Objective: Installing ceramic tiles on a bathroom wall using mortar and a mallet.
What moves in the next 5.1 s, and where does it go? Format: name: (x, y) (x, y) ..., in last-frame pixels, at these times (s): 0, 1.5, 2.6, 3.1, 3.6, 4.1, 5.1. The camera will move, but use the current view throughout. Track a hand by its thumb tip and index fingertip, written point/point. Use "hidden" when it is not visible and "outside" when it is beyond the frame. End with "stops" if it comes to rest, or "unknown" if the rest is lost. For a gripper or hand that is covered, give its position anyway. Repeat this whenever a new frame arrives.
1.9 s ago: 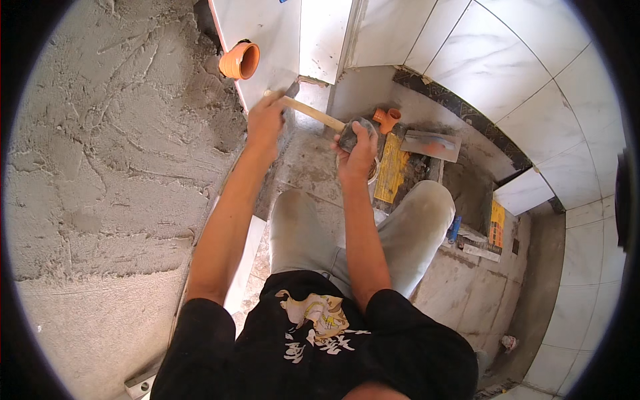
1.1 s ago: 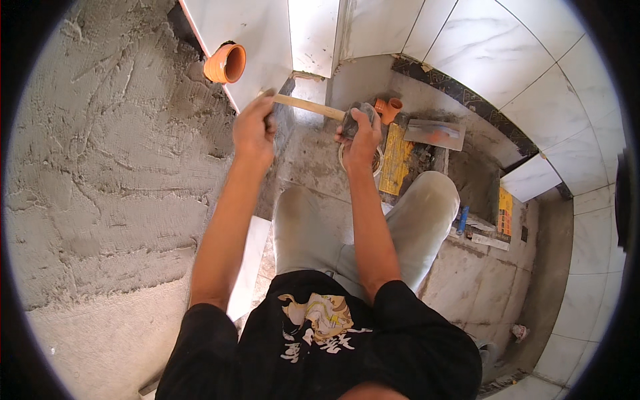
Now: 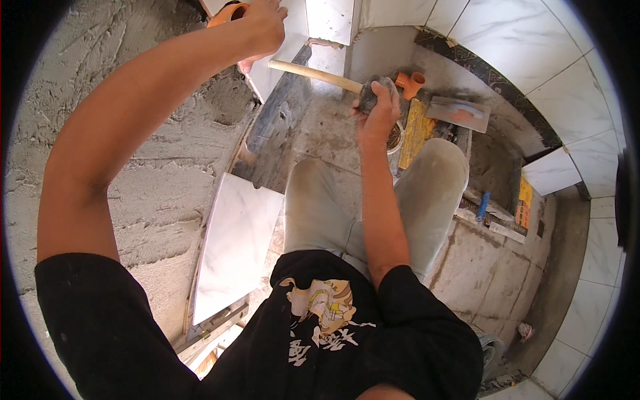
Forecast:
rubber mallet with wooden handle: (340, 82) (334, 69) (333, 84) (327, 83) (365, 48) (353, 49) (333, 61)
left hand: (252, 49)/(290, 6) (227, 57)/(260, 0) (229, 57)/(259, 6) outside outside outside outside
right hand: (382, 86)/(389, 80) (381, 76)/(389, 68) (370, 85)/(374, 78) (364, 85)/(372, 76) (404, 64)/(414, 57) (396, 58)/(404, 49) (385, 72)/(389, 64)

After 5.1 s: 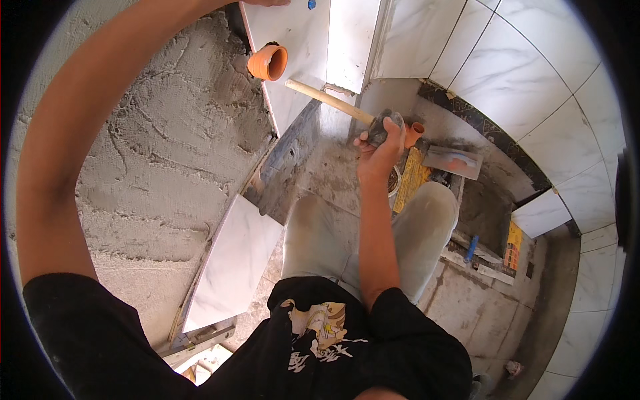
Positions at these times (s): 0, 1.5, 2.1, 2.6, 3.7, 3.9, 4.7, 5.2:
rubber mallet with wooden handle: (350, 110) (363, 115) (366, 112) (363, 113) (353, 126) (365, 115) (357, 115) (337, 125)
left hand: (283, 3)/outside (257, 111)/(247, 114) (260, 105)/(248, 123) (266, 112)/(255, 130) (272, 115)/(264, 129) (276, 107)/(276, 126) (282, 119)/(291, 119) (283, 118)/(291, 116)
right hand: (392, 123)/(396, 116) (362, 125)/(369, 120) (371, 128)/(378, 119) (369, 128)/(375, 122) (370, 136)/(372, 132) (388, 132)/(390, 127) (405, 131)/(401, 128) (391, 130)/(383, 127)

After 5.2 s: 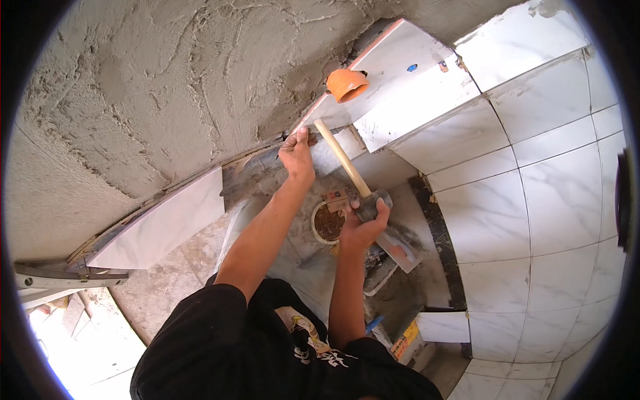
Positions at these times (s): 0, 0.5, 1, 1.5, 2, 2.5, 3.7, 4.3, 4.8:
rubber mallet with wooden handle: (354, 176) (353, 172) (373, 175) (349, 193) (284, 229) (287, 235) stops
green tape measure: hidden hidden hidden hidden hidden hidden hidden (335, 258) (399, 221)
left hand: (302, 126)/(308, 130) (312, 132)/(326, 136) (301, 124)/(311, 130) (300, 146)/(303, 150) (228, 238)/(222, 233) (239, 262)/(226, 247) (340, 268)/(340, 251) (326, 253)/(328, 255) (298, 211)/(300, 213)
right hand: (382, 204)/(377, 196) (384, 200)/(377, 194) (390, 206)/(385, 200) (365, 211)/(367, 209) (273, 242)/(282, 239) (319, 302)/(322, 302) (342, 298)/(347, 291) (327, 265)/(340, 238) (393, 227)/(401, 213)

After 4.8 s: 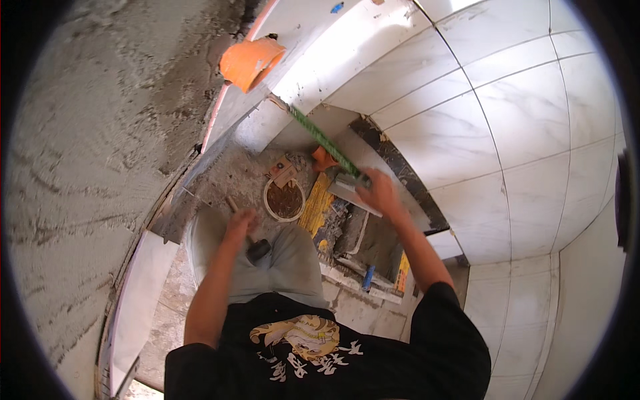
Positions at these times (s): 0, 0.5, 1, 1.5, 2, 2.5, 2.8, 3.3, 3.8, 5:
green tape measure: (362, 180) (352, 147) (349, 149) (350, 145) (408, 139) (490, 98) (490, 96) (490, 91) (466, 138) hidden
left hand: (251, 207)/(255, 206) (248, 210)/(250, 208) (247, 211)/(249, 207) (245, 209)/(249, 205) (252, 211)/(250, 217) (248, 205)/(248, 211) (247, 205)/(247, 210) (247, 204)/(247, 208) (245, 204)/(246, 208) outside
right hand: (358, 189)/(361, 170) (344, 153)/(349, 142) (338, 154)/(345, 141) (337, 153)/(344, 137) (387, 142)/(391, 125) (456, 103)/(461, 88) (456, 99)/(463, 84) (461, 97)/(468, 82) (437, 140)/(446, 121) (257, 232)/(267, 229)

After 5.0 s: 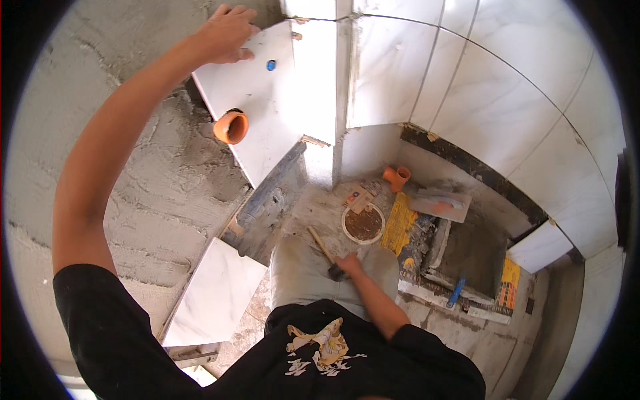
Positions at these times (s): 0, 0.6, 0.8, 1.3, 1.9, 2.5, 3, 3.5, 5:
rubber mallet with wooden handle: (327, 254) (328, 238) (338, 223) (324, 173) (328, 181) (307, 184) (314, 191) (325, 183) (323, 177)
left hand: (248, 52)/(254, 28) (246, 68)/(253, 40) (265, 65)/(266, 37) (246, 59)/(245, 31) (243, 59)/(242, 33) (240, 55)/(238, 30) (260, 178)/(256, 175) (243, 187)/(243, 178) (254, 155)/(259, 142)
right hand: (337, 257)/(351, 253) (343, 246)/(347, 247) (353, 230)/(362, 223) (339, 178)/(351, 172) (346, 187)/(353, 184) (328, 188)/(336, 185) (334, 192)/(338, 191) (343, 188)/(348, 190) (344, 184)/(347, 185)

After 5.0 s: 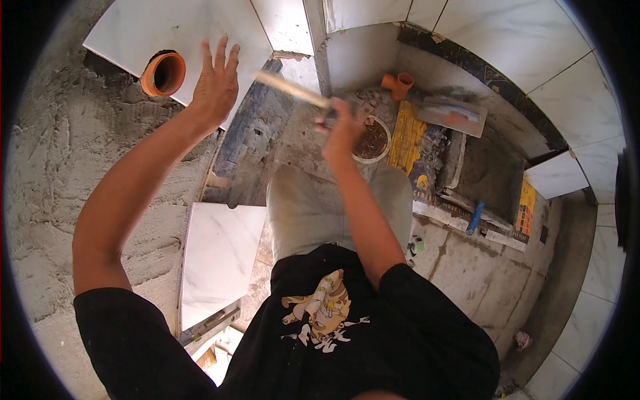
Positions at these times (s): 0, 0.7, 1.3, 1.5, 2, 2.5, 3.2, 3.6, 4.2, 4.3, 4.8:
rubber mallet with wooden handle: (310, 97) (328, 100) (317, 97) (308, 95) (308, 93) (307, 97) (308, 91) (323, 93) (307, 96) (323, 90) (305, 96)
left hand: (219, 89)/(223, 72) (226, 96)/(234, 62) (228, 89)/(235, 62) (229, 85)/(237, 60) (230, 85)/(237, 62) (224, 91)/(234, 62) (231, 80)/(240, 54) (219, 78)/(240, 50) (222, 79)/(242, 46) (223, 80)/(244, 46) (238, 54)/(241, 42)
right hand: (338, 101)/(343, 103) (342, 105)/(348, 105) (337, 101)/(342, 103) (335, 97)/(339, 98) (342, 98)/(345, 100) (334, 98)/(337, 99) (333, 92)/(337, 91) (350, 97)/(355, 96) (334, 95)/(338, 95) (346, 98)/(350, 100) (331, 100)/(342, 96)

